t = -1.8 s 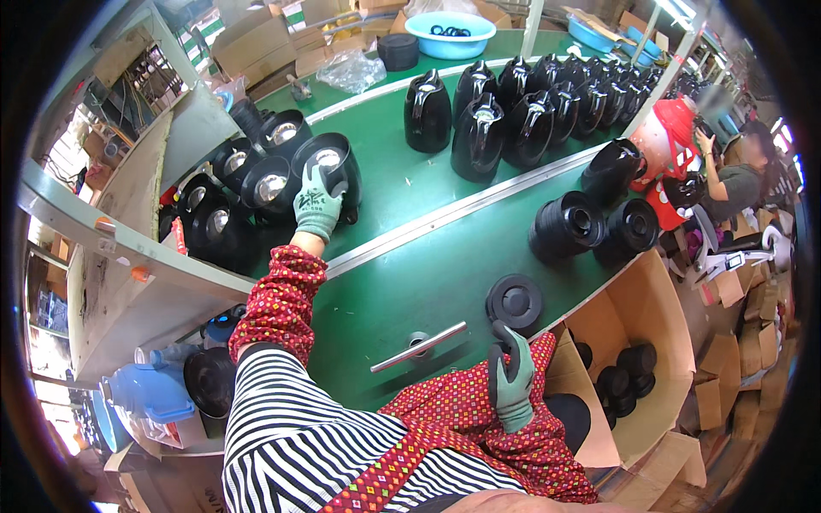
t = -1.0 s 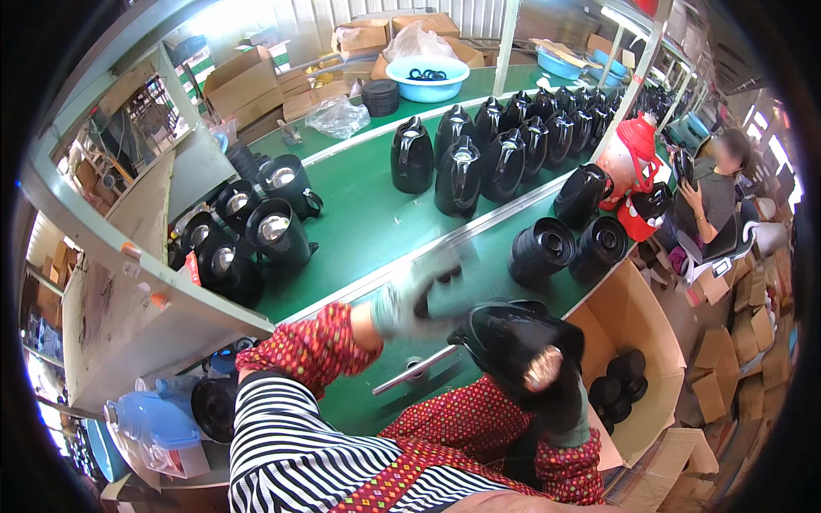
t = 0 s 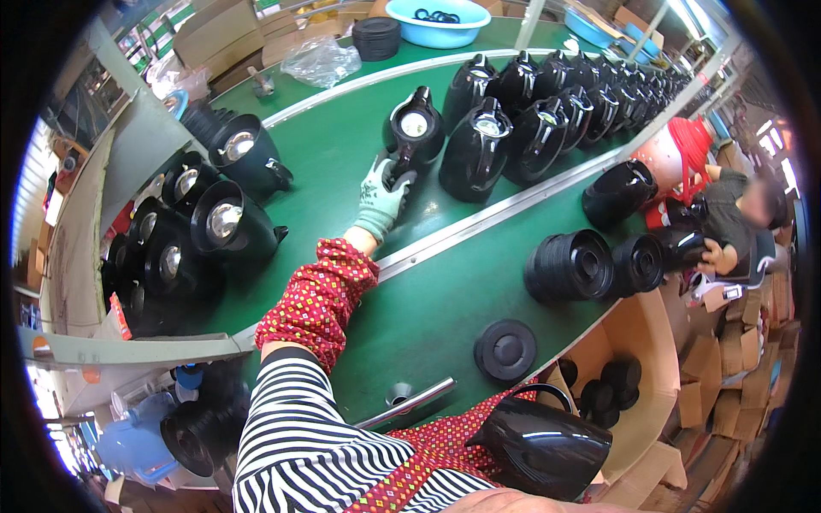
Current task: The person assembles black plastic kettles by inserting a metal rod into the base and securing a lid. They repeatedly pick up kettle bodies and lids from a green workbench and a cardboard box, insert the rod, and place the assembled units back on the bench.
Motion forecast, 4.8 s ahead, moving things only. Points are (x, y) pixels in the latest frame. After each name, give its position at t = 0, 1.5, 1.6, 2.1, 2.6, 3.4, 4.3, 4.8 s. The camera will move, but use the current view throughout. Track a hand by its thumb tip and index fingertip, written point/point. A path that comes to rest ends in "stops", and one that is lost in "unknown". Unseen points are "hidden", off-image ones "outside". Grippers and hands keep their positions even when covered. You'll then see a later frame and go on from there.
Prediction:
black kettle: (544, 444) (435, 436) (408, 419) (425, 427) (471, 505) outside outside (505, 501)
black kettle: (413, 133) (427, 120) stops
round black base cap: (505, 349) (505, 349) (505, 345) (531, 391) outside outside outside (538, 498)
left hand: (415, 174)/(402, 162) (417, 424)/(422, 384) (399, 415)/(403, 375) (410, 431)/(425, 396) (452, 485)/(479, 463) outside (466, 488)/(498, 467) (488, 507)/(513, 479)
right hand: (543, 406)/(522, 395) (516, 426)/(502, 398) (492, 381)/(515, 339) (505, 433)/(553, 367) outside outside outside (560, 506)/(553, 478)

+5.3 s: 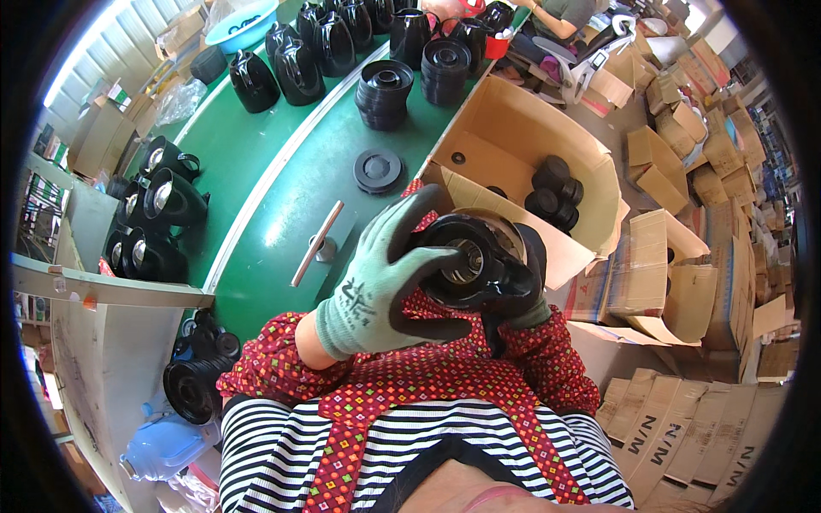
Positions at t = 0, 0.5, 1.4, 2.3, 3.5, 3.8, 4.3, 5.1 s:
black kettle: (477, 263) (488, 257) (473, 223) (455, 216) (461, 234) (475, 240) (482, 215) (453, 205)
round black base cap: (521, 248) (528, 218) (475, 195) (456, 184) (466, 200) (479, 210) (486, 190) (459, 176)
metal T-handle wrench: (319, 245) (319, 245) (456, 180) (467, 207) (462, 206) (481, 185) (479, 184) (463, 198)
left hand: (449, 325)/(460, 248) (414, 327)/(419, 281) (445, 155)/(431, 147) (527, 263)/(543, 243) (444, 208)/(456, 198) (460, 212)/(477, 180) (463, 213)/(470, 188) (529, 257)/(527, 238)
right hand: (470, 260)/(470, 219) (525, 212)/(520, 211) (458, 183)/(443, 161) (466, 203)/(446, 204) (476, 234)/(471, 188) (495, 210)/(481, 187) (432, 154)/(394, 162) (440, 202)/(415, 184)

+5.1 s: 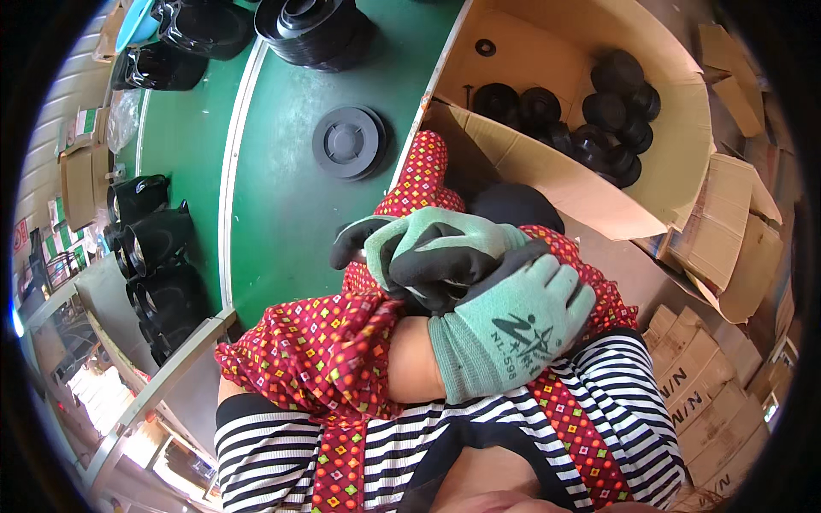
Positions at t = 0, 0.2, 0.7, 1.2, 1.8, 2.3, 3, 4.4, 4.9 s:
black kettle: (433, 302) (424, 294) (435, 278) (430, 273) (481, 303) (459, 325) (484, 318) (165, 108) (191, 74)
round black base cap: (429, 298) (419, 293) (432, 274) (429, 273) (483, 286) (468, 284) (495, 285) hidden hidden
metal T-handle wrench: (452, 289) (448, 293) (465, 271) (469, 286) (479, 235) (279, 275) (297, 268) stops
left hand: (562, 330)/(569, 291) (552, 359)/(578, 319) (569, 337)/(572, 305) (550, 385)/(551, 369) (509, 273)/(548, 212) (314, 234)/(306, 200) (457, 341)/(431, 266) (163, 144)/(187, 127) (159, 116)/(139, 146)
right hand: (415, 289)/(367, 264) (432, 291)/(388, 266) (413, 256)/(386, 241) (432, 259)/(412, 237) (471, 198)/(459, 163) (495, 319)/(488, 270) (533, 351)/(516, 288) (406, 136)/(388, 132) (387, 147)/(374, 149)

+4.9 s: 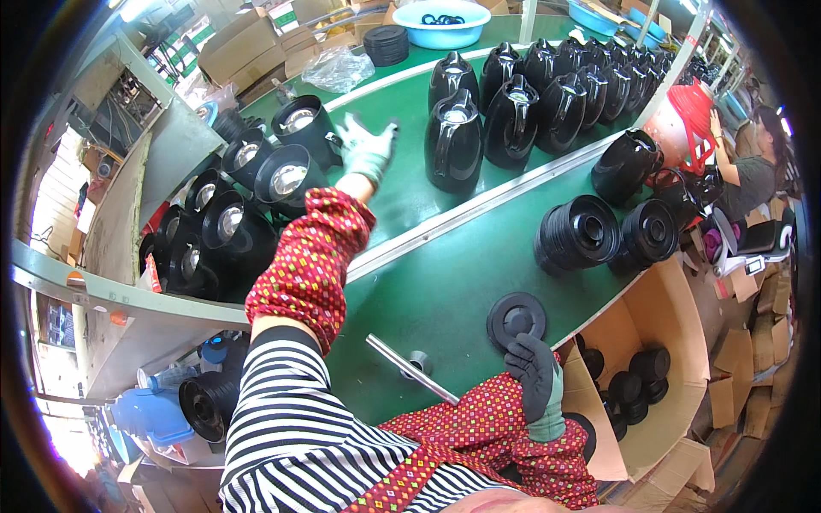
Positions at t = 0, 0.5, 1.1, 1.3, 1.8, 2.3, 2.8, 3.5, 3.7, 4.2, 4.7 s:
black kettle: (307, 130) (332, 116) (451, 347) (486, 427) (405, 443) (423, 412) (483, 473) (520, 508) (508, 487) outside (513, 509)
round black base cap: (517, 321) (517, 321) (517, 321) (517, 321) (517, 321) (526, 364) (550, 501) (571, 512) (557, 493) outside outside
left hand: (391, 126)/(347, 118) (344, 129)/(328, 117) (415, 389)/(431, 375) (382, 380)/(380, 336) (409, 427)/(443, 402) (422, 434)/(453, 408) (472, 465)/(500, 439) (468, 490)/(497, 449) (463, 478)/(491, 419) (478, 494)/(513, 444) (486, 472)/(517, 436)
right hand: (537, 347)/(520, 338) (535, 345)/(515, 338) (485, 338)/(467, 331) (527, 442)/(520, 386) (476, 389)/(477, 338) (507, 383)/(540, 319) outside/(580, 459) (592, 506)/(574, 457) (585, 472)/(569, 437) outside/(597, 467) outside/(600, 496)

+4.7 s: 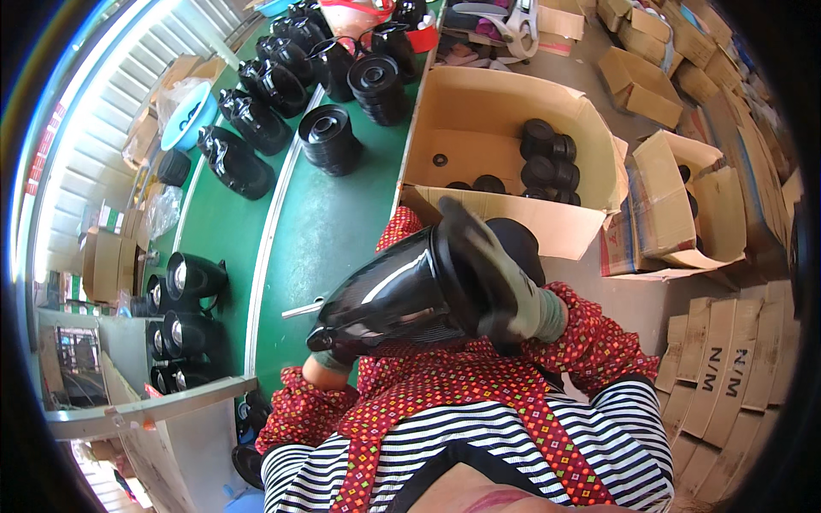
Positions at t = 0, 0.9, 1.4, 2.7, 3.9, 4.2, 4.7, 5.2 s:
black kettle: (391, 298) (458, 257) (460, 265) (446, 287) (418, 262) (421, 268) (451, 278) (471, 279)
round black base cap: (462, 276) hidden hidden (433, 246) (408, 237) (413, 245) (435, 248) (432, 243)
metal T-handle wrench: (314, 308) (314, 308) (314, 308) (425, 233) (432, 247) (439, 262) (440, 250) (438, 250)
left hand: (386, 305)/(392, 265) (440, 337)/(396, 250) (454, 318)/(433, 272) (386, 253)/(402, 198) (520, 263)/(523, 226) (522, 283)/(532, 252) (393, 285)/(427, 291) (447, 259)/(419, 206)
right hand: (469, 313)/(443, 219) (454, 259)/(442, 219) (524, 213)/(475, 214) (417, 217)/(406, 202) (412, 239)/(413, 257) (416, 256)/(400, 246) (445, 262)/(431, 235) (431, 269)/(412, 234)

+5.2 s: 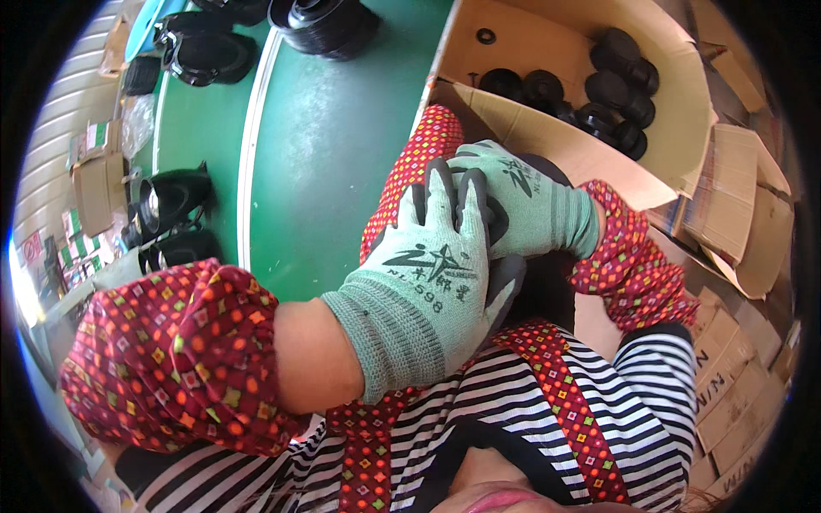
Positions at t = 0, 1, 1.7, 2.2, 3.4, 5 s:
black kettle: (513, 285) (468, 274) (455, 250) (224, 157) hidden hidden
round black base cap: (472, 260) (464, 254) (466, 155) hidden hidden hidden
metal T-handle wrench: (478, 224) (472, 219) (326, 231) (326, 231) hidden hidden
left hand: (490, 269)/(462, 167) (437, 215)/(460, 177) (388, 295)/(355, 237) (228, 209)/(233, 193) (506, 95)/(503, 63) (615, 28)/(588, 23)
right hand: (462, 249)/(443, 190) (474, 243)/(498, 180) (510, 192)/(505, 157) (394, 105)/(386, 100) (600, 102)/(611, 94) (616, 44)/(619, 68)

